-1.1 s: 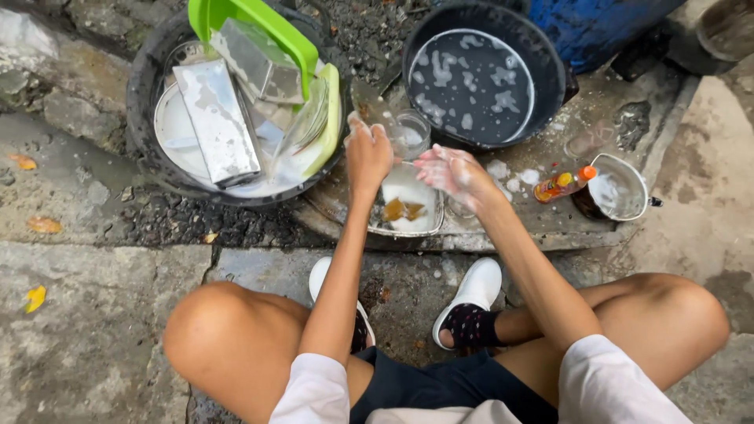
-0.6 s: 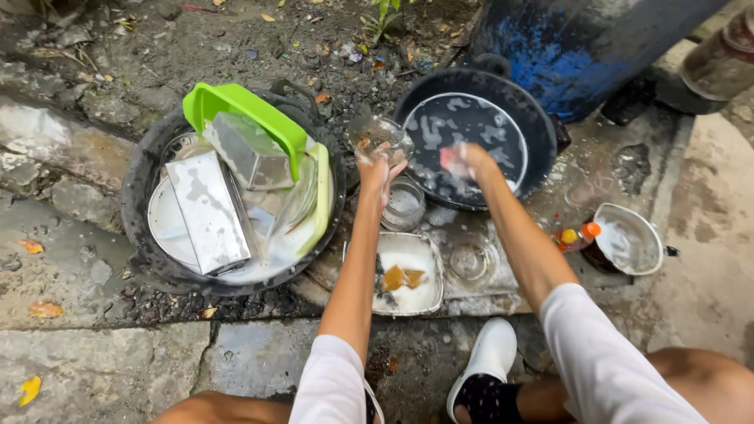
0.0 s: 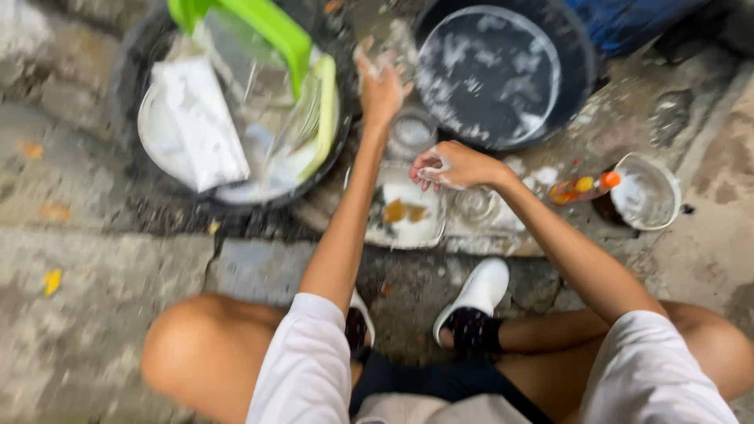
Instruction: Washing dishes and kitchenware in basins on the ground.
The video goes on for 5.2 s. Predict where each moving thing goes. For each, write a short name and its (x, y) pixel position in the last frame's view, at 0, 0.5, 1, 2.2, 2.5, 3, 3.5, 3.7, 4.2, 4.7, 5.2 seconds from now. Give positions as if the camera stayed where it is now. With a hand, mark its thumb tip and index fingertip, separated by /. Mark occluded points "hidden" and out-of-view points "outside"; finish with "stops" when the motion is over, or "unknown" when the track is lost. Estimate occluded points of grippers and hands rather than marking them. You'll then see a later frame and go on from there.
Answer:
clear glass plate: (390, 54) (360, 149) (361, 152) (400, 165) (400, 157) (382, 182) (384, 192) (389, 184) (379, 179) (394, 180) (410, 164)
soapy yellow sponge: (404, 212) (390, 202) (398, 182) (368, 187) (360, 186) (384, 183) (364, 221) (361, 192) (382, 194) (393, 218) (463, 163)
left hand: (382, 67)/(358, 49) (351, 170)/(335, 139) (343, 176)/(333, 147) (381, 167)/(367, 147) (367, 165)/(366, 153) (331, 170)/(364, 133) (332, 181)/(384, 146) (343, 168)/(389, 145) (339, 179)/(369, 140) (350, 156)/(368, 142) (397, 168)/(400, 147)
right hand: (418, 172)/(412, 177) (408, 204)/(401, 196) (405, 177)/(403, 164) (379, 166)/(380, 130) (356, 177)/(348, 139) (379, 169)/(387, 127) (376, 169)/(364, 139) (382, 170)/(366, 145) (386, 190)/(365, 169) (386, 210)/(396, 208) (456, 160)/(478, 131)

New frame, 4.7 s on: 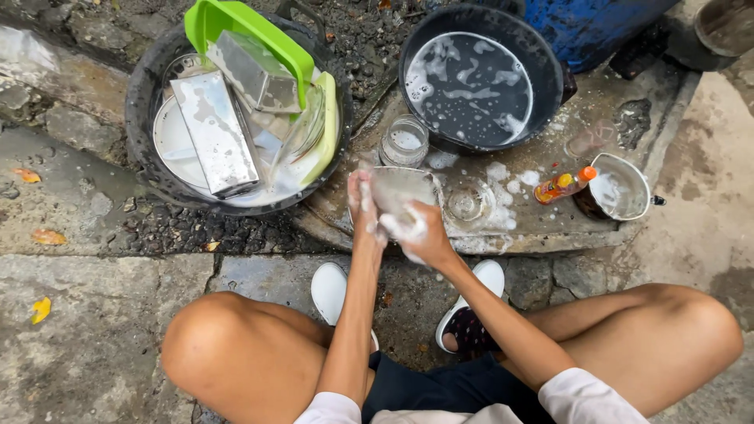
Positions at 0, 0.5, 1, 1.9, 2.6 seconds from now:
clear glass plate: (396, 197) (411, 179) (399, 176) (406, 167) (393, 155)
soapy yellow sponge: (399, 225) (461, 171) (408, 176) (393, 176) (438, 152)
left hand: (355, 173)/(369, 164) (400, 182)/(401, 165) (407, 192)/(410, 186) (409, 200)/(402, 185) (396, 186)/(394, 171)
right hand: (389, 224)/(398, 223) (452, 176)/(470, 149) (398, 175)/(383, 159) (380, 181)/(368, 174) (429, 157)/(437, 132)

